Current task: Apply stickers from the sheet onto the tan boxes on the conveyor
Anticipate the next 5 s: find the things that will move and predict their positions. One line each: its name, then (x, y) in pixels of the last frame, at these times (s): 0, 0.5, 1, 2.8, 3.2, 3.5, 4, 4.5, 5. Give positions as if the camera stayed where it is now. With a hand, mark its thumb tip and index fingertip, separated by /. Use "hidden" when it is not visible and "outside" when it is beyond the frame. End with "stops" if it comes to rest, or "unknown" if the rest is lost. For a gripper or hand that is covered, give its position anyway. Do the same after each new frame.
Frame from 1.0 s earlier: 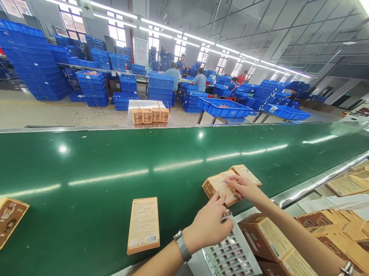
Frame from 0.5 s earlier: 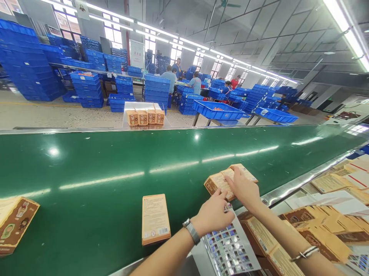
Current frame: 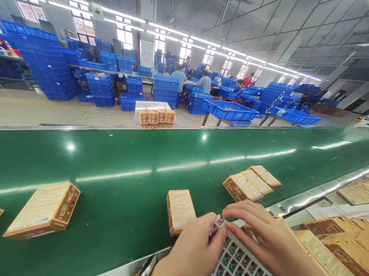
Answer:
white sheet of holographic stickers: (238, 257) (228, 259) (222, 263) (144, 272) (141, 273) (142, 270) (160, 252) (183, 242) (193, 240)
small holographic sticker: hidden (212, 226) (217, 196) hidden hidden hidden hidden hidden hidden
small holographic sticker: hidden hidden hidden hidden hidden (127, 244) (155, 180) (174, 176) (210, 170)
left hand: (224, 230)/(214, 240) (217, 236)/(216, 248) (215, 246)/(220, 249) (165, 248)/(164, 252) (158, 242)/(157, 253) (160, 240)/(158, 249) (178, 226)/(175, 229) (197, 213)/(193, 211) (207, 217)/(203, 217)
right hand: (230, 222)/(225, 221) (220, 224)/(218, 218) (220, 196)/(219, 203) unknown

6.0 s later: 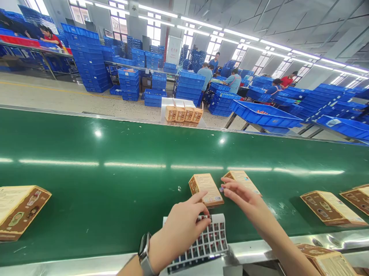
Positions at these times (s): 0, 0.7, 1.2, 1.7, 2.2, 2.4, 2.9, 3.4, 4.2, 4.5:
white sheet of holographic stickers: (199, 242) (205, 250) (198, 262) (173, 259) (170, 261) (167, 261) (168, 257) (163, 257) (164, 260) (173, 261)
small holographic sticker: (221, 189) (221, 183) (240, 183) (240, 183) (240, 183) (240, 183) hidden hidden hidden hidden
small holographic sticker: hidden hidden hidden hidden hidden hidden hidden (147, 235) (153, 207) (155, 199)
left hand: (203, 220)/(207, 222) (213, 224)/(213, 231) (196, 255)/(202, 255) (168, 256)/(176, 254) (163, 255)/(172, 254) (162, 258)/(171, 256) (162, 253)/(167, 250) (154, 250)/(155, 253) (153, 255)/(151, 257) (167, 267)/(158, 270)
right hand: (222, 191)/(220, 193) (219, 181)/(224, 180) (231, 200)/(228, 189) (210, 212)/(205, 201) (205, 212)/(198, 199) (202, 211)/(196, 200) (193, 216)/(191, 206) (172, 239)/(162, 232) (176, 228)/(177, 233) (175, 196)/(175, 194)

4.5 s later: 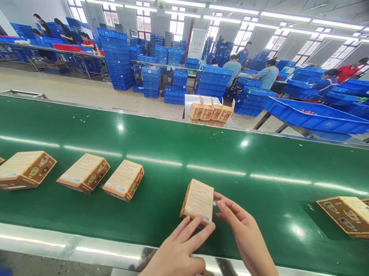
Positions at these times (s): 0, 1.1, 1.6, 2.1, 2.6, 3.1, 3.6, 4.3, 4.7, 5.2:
white sheet of holographic stickers: (214, 267) outside (242, 270) (219, 262) (215, 260) (210, 256) (220, 257) (235, 258) (234, 261) (236, 265)
small holographic sticker: (214, 203) (236, 196) (289, 205) (289, 205) (289, 205) (289, 205) (289, 205) (289, 205) hidden hidden
small holographic sticker: hidden hidden hidden hidden (232, 242) (216, 173) (222, 183) (261, 190) stops
left hand: (208, 271)/(198, 271) outside/(231, 261) (237, 258)/(232, 257) (205, 241)/(206, 249) (198, 233)/(200, 245) (198, 237)/(202, 243) (214, 239)/(215, 244) (229, 235)/(229, 240) (225, 238)/(226, 245) (226, 241)/(225, 247)
right hand: (218, 199)/(213, 196) (230, 192)/(230, 198) (243, 249)/(238, 245) (235, 241)/(226, 241) (234, 244)/(224, 248) (215, 175)/(210, 174) (218, 179)/(216, 183) (235, 230)/(236, 237) (241, 238)/(245, 249) (242, 240)/(243, 248)

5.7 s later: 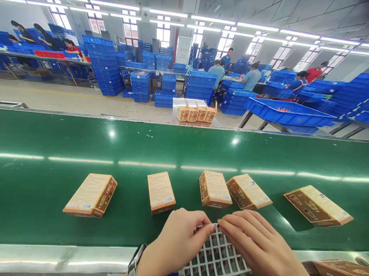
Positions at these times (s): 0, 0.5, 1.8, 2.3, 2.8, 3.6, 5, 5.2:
white sheet of holographic stickers: (216, 253) (235, 262) (263, 258) (240, 263) (241, 263) (258, 265) (245, 258) (243, 264)
small holographic sticker: (217, 225) (244, 188) (280, 183) (280, 183) hidden hidden hidden hidden
small holographic sticker: hidden hidden hidden (238, 234) (245, 189) (251, 185) (251, 185) hidden
small holographic sticker: hidden hidden hidden hidden hidden hidden (248, 232) (253, 194)
left hand: (212, 226)/(210, 241) (227, 239)/(229, 249) (258, 231)/(255, 237) (231, 236)/(229, 246) (232, 240)/(234, 244) (261, 245)/(260, 244) (226, 225)/(229, 240) (230, 238)/(236, 248)
right hand: (237, 232)/(218, 227) (244, 187)/(239, 187) (265, 201)/(258, 200) (252, 235)/(240, 236) (247, 191)/(243, 192) (260, 180)/(264, 175) (252, 233)/(245, 233) (254, 195)/(247, 193)

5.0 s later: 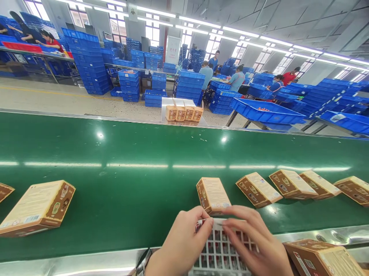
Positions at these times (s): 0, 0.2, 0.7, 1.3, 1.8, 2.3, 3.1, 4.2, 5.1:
white sheet of holographic stickers: (224, 249) (223, 256) (231, 269) (220, 252) (187, 249) (171, 246) hidden (169, 265) (160, 267)
small holographic sticker: (222, 224) (231, 188) (234, 186) (247, 188) (247, 188) hidden hidden hidden hidden
small holographic sticker: hidden hidden hidden hidden (183, 223) (179, 219) (155, 189) (175, 191) (175, 191)
small holographic sticker: hidden hidden hidden hidden hidden hidden hidden (158, 240) (154, 180)
left hand: (208, 220)/(211, 234) (212, 232)/(217, 241) (233, 246)/(235, 249) (211, 221)/(215, 229) (181, 223)/(182, 240) (154, 233)/(156, 248) (166, 267)/(159, 266) (164, 242)/(169, 256) (135, 255)/(140, 265)
right hand: (230, 225)/(225, 225) (234, 189)/(229, 188) (232, 185)/(232, 188) (223, 226)/(217, 219) (194, 221)/(185, 223) (183, 216)/(179, 217) (155, 187)/(157, 193) (170, 243)/(165, 247) (161, 191)/(162, 183)

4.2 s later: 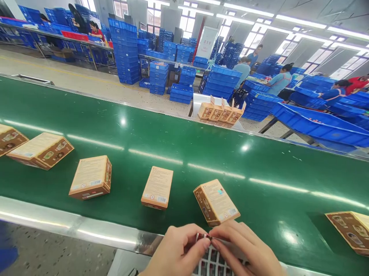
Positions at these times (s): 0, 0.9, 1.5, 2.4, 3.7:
white sheet of holographic stickers: (214, 262) (203, 261) (201, 261) (207, 258) (191, 263)
small holographic sticker: (209, 236) (200, 176) (202, 186) (225, 191) (225, 191)
small holographic sticker: hidden hidden hidden (203, 228) (204, 191)
left hand: (209, 239)/(209, 253) (177, 241)/(182, 251) (192, 246)/(197, 254) (203, 232)/(206, 247) (192, 260)/(199, 270)
right hand: (215, 242)/(209, 243) (207, 188)/(201, 179) (204, 183)/(202, 190) (213, 230)/(206, 226) (204, 188)/(204, 195)

